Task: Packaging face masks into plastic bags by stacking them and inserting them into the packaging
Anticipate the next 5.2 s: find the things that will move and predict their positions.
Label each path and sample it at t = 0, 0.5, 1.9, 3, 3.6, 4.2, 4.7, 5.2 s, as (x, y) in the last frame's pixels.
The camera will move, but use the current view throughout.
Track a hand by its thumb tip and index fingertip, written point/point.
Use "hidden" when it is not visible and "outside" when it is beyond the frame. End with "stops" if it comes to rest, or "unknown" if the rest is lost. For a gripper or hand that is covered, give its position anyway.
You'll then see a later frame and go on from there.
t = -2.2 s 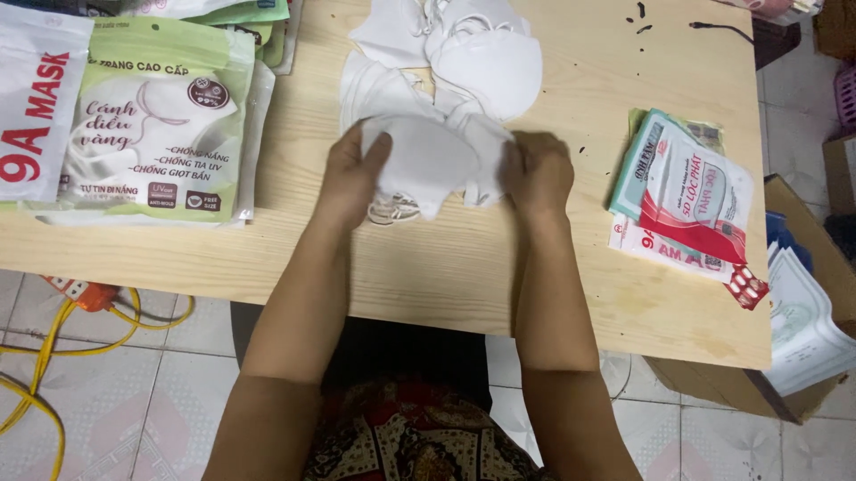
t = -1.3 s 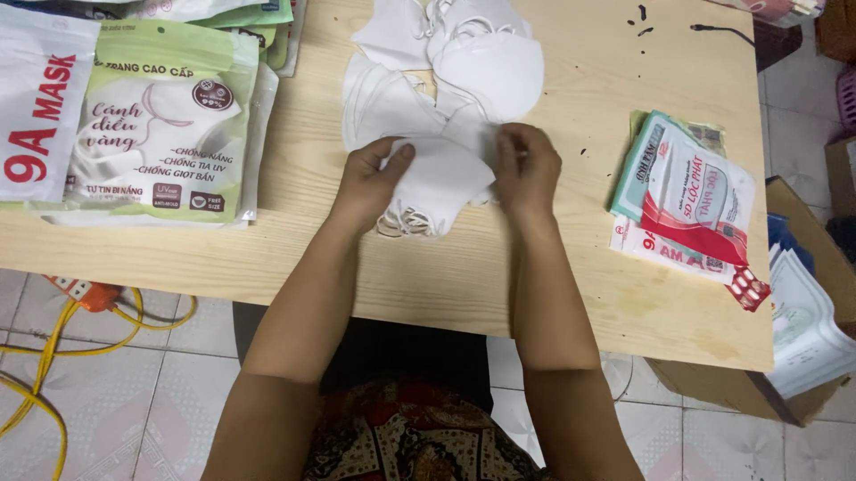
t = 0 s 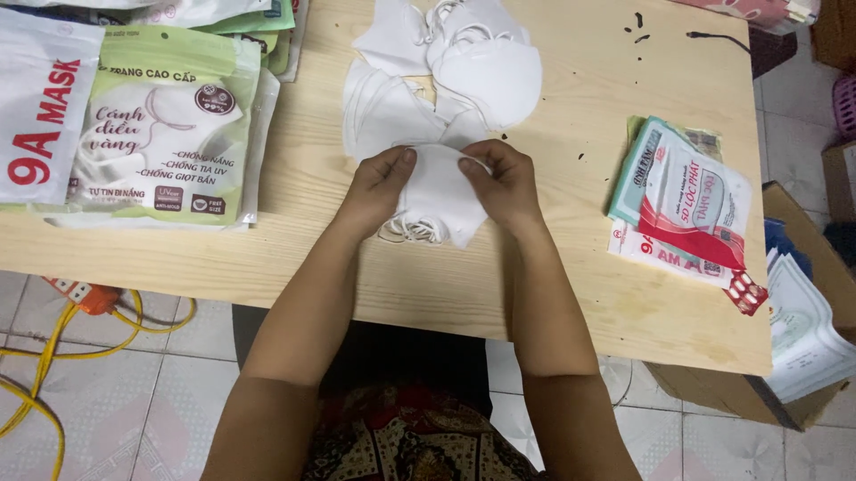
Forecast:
stack of white face masks: (436, 192) (437, 197) (423, 177) (387, 143) (381, 140) (431, 180) (430, 184) (365, 133)
white face mask: (467, 130) (467, 130) (489, 179) hidden hidden hidden hidden hidden
left hand: (410, 153)/(427, 156) (425, 164)/(437, 164) (408, 148)/(415, 136) (334, 115)/(346, 104) (336, 112)/(346, 100) (389, 146)/(403, 137) (408, 152)/(420, 139) (314, 113)/(324, 96)
right hand: (464, 166)/(464, 153) (456, 167)/(456, 154) (517, 150)/(518, 147) (464, 143)/(471, 132) (428, 177)/(441, 153) (455, 172)/(462, 166) (437, 172)/(443, 170) (418, 182)/(446, 126)

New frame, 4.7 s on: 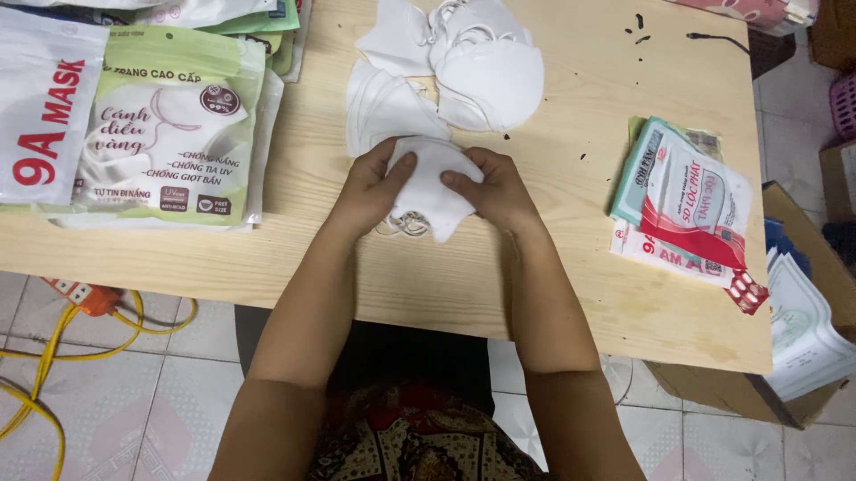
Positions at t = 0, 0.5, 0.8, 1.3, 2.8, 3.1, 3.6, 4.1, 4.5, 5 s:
stack of white face masks: (432, 184) (366, 133) (381, 142) (417, 165) (417, 175) (428, 180) stops
white face mask: hidden hidden (477, 156) (492, 147) (475, 166) (435, 177) hidden hidden hidden hidden
white face mask: hidden hidden hidden hidden hidden hidden (482, 140) (486, 141) (491, 146) (528, 126)
left hand: (410, 152)/(422, 139) (316, 113)/(326, 96) (340, 117)/(345, 102) (383, 134)/(391, 121) (389, 142)/(403, 129) (393, 141)/(407, 130) stops
right hand: (438, 172)/(445, 170) (419, 182)/(447, 125) (485, 165)/(494, 129) (521, 142)/(524, 129) (508, 142)/(514, 135) (461, 161)/(465, 147) (504, 137)/(507, 126) (504, 158)/(528, 123) (516, 147)/(525, 133) (577, 133)/(592, 131)

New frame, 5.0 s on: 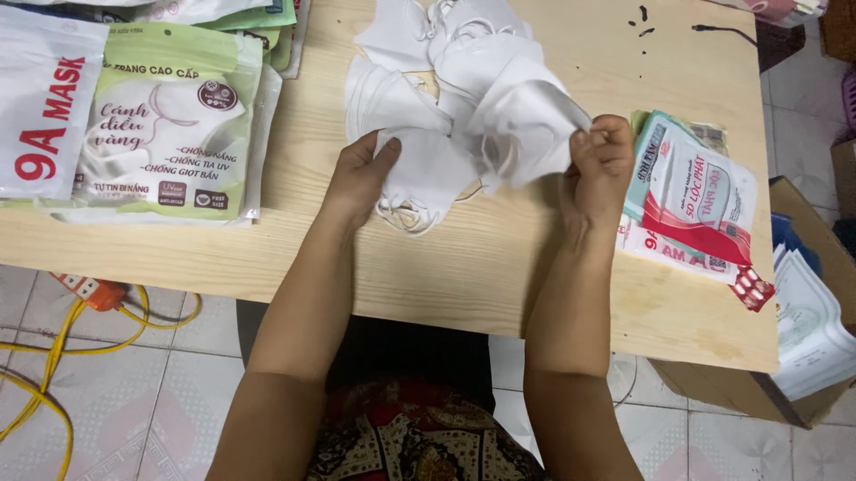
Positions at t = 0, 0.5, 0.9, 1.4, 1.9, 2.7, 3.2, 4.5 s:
white face mask: (530, 123) (446, 166) (439, 163) (444, 180) hidden hidden hidden hidden
white face mask: hidden hidden hidden (473, 126) (479, 138) (527, 116) (440, 178) hidden
left hand: (397, 141)/(405, 133) (400, 138)/(411, 134) (405, 143)/(413, 136) (405, 144)/(415, 137) (415, 158)/(416, 144) (412, 157)/(415, 137) (418, 156)/(420, 139) (396, 149)/(402, 108)
right hand: (579, 130)/(594, 127) (482, 154)/(492, 146) (483, 155)/(493, 147) (474, 161)/(484, 147) (492, 149)/(495, 138) (552, 122)/(561, 123) (453, 172)/(464, 165) (442, 197)/(447, 177)

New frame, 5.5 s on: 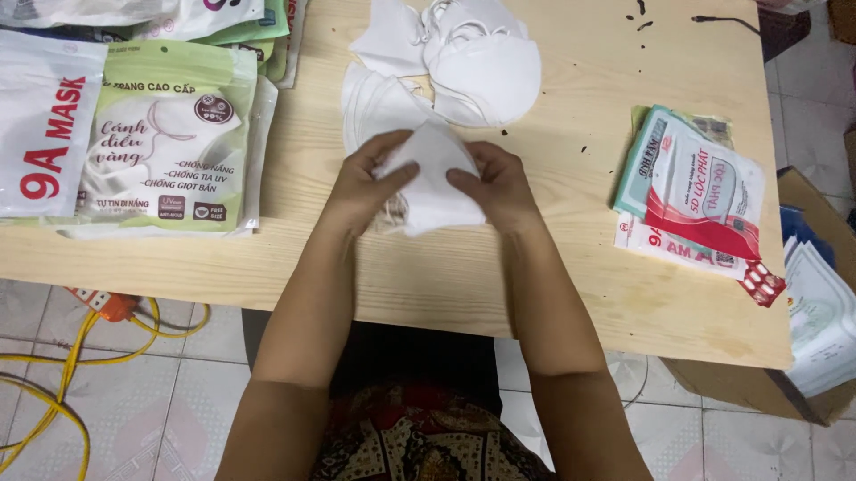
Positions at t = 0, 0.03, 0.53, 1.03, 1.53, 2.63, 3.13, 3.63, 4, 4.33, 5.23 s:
stack of white face masks: (429, 180) (431, 174) (391, 203) (390, 201) stops
left hand: (420, 177)/(412, 138) (418, 171)/(408, 133) (359, 127)/(397, 144) (362, 125)/(382, 151) stops
right hand: (441, 179)/(444, 150) (442, 175)/(446, 150) (394, 215)/(401, 182) (408, 207)/(403, 172) (400, 216)/(401, 182) (409, 202)/(398, 181) (400, 207)/(396, 176) (397, 213)/(397, 181) (412, 193)/(400, 167) (401, 202)/(398, 175) (410, 195)/(402, 161)

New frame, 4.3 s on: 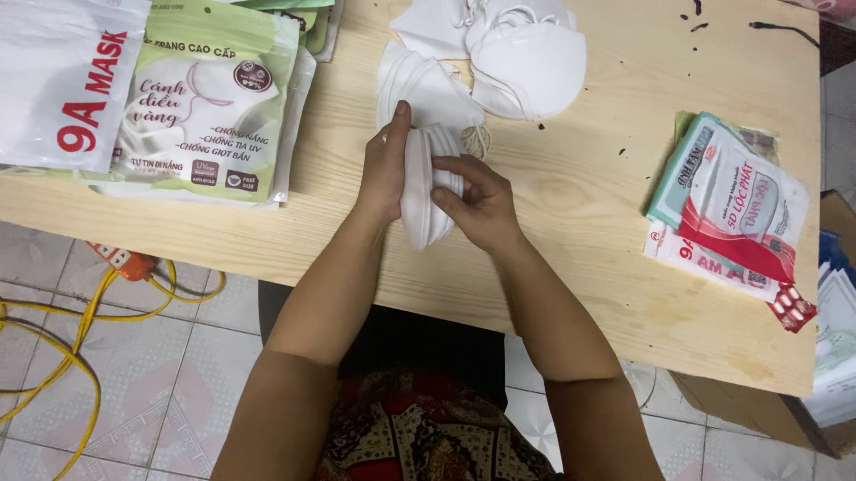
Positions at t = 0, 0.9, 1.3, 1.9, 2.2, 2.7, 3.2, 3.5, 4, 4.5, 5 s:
stack of white face masks: (429, 184) (428, 184) (429, 185) (429, 185) (429, 185) (428, 184) (436, 186) (454, 160) (442, 178) (424, 176) (395, 178)
red and white plastic bag: (746, 208) (746, 208) (746, 208) (746, 208) (746, 208) (746, 208) (746, 208) (746, 208) (746, 208) (761, 218) (708, 125)
left hand: (402, 108)/(417, 132) (405, 104)/(418, 134) (404, 106)/(418, 131) (404, 104)/(420, 129) (404, 103)/(422, 128) (407, 105)/(424, 126) (411, 110)/(420, 136) (424, 124)/(383, 95) (431, 209)/(431, 202) (407, 223)/(416, 213) (393, 221)/(405, 207)
right hand: (433, 189)/(434, 161) (445, 182)/(440, 146) (432, 195)/(433, 158) (431, 200)/(436, 158) (429, 208)/(434, 158) (433, 191)/(442, 141) (442, 190)/(468, 122) (476, 166)/(493, 125) (472, 199)/(492, 162) (697, 179)/(715, 166) (685, 203)/(690, 189)

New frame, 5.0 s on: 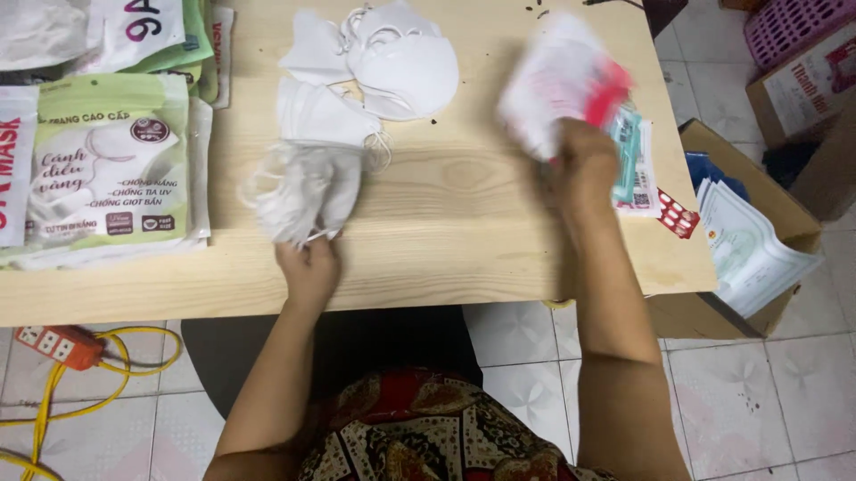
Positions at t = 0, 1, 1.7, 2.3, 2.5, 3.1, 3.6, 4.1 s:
stack of white face masks: (308, 191) (483, 205) (414, 241) (413, 239) (406, 235) (408, 236) (380, 228) (371, 227)
red and white plastic bag: (562, 87) (358, 212) (341, 222) (337, 235) (339, 237) (333, 219) (313, 199) (313, 181)
left hand: (317, 230)/(324, 215) (405, 246)/(392, 218) (378, 240)/(370, 221) (393, 254)/(391, 208) (392, 258)/(385, 208) (387, 260)/(377, 208) (380, 270)/(374, 221) (356, 264)/(357, 223)
right hand: (563, 154)/(563, 141) (476, 215)/(486, 191) (415, 250)/(414, 227) (408, 241)/(411, 230) (406, 233)/(408, 212) (390, 252)/(389, 233) (371, 246)/(367, 231) (369, 227)/(366, 205)

